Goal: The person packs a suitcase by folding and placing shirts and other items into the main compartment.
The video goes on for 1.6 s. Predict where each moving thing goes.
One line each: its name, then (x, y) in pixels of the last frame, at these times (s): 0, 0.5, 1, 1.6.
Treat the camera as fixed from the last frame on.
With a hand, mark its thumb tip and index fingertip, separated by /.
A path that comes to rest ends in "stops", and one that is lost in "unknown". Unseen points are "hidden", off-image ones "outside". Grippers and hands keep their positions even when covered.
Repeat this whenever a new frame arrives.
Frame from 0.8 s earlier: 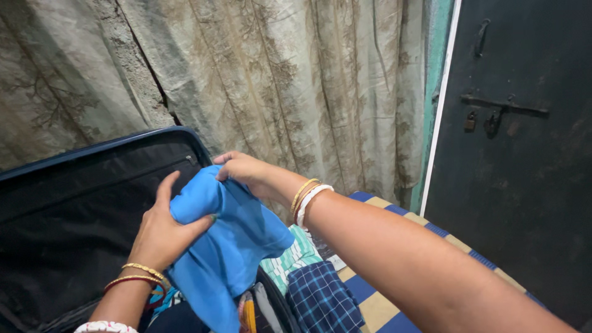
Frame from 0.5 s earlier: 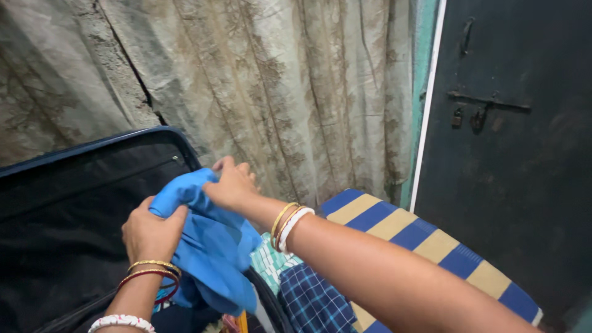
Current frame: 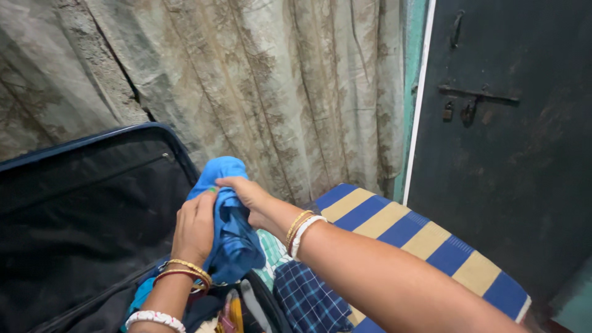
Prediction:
bright blue shirt: (228, 220) (247, 196) (291, 202) (348, 246)
left hand: (211, 190)/(217, 189) (209, 199)/(235, 198) (271, 209)/(275, 206) (338, 246)/(337, 243)
right hand: (217, 178)/(212, 188) (259, 166)/(250, 172) (315, 175)/(306, 181) (367, 228)/(360, 226)

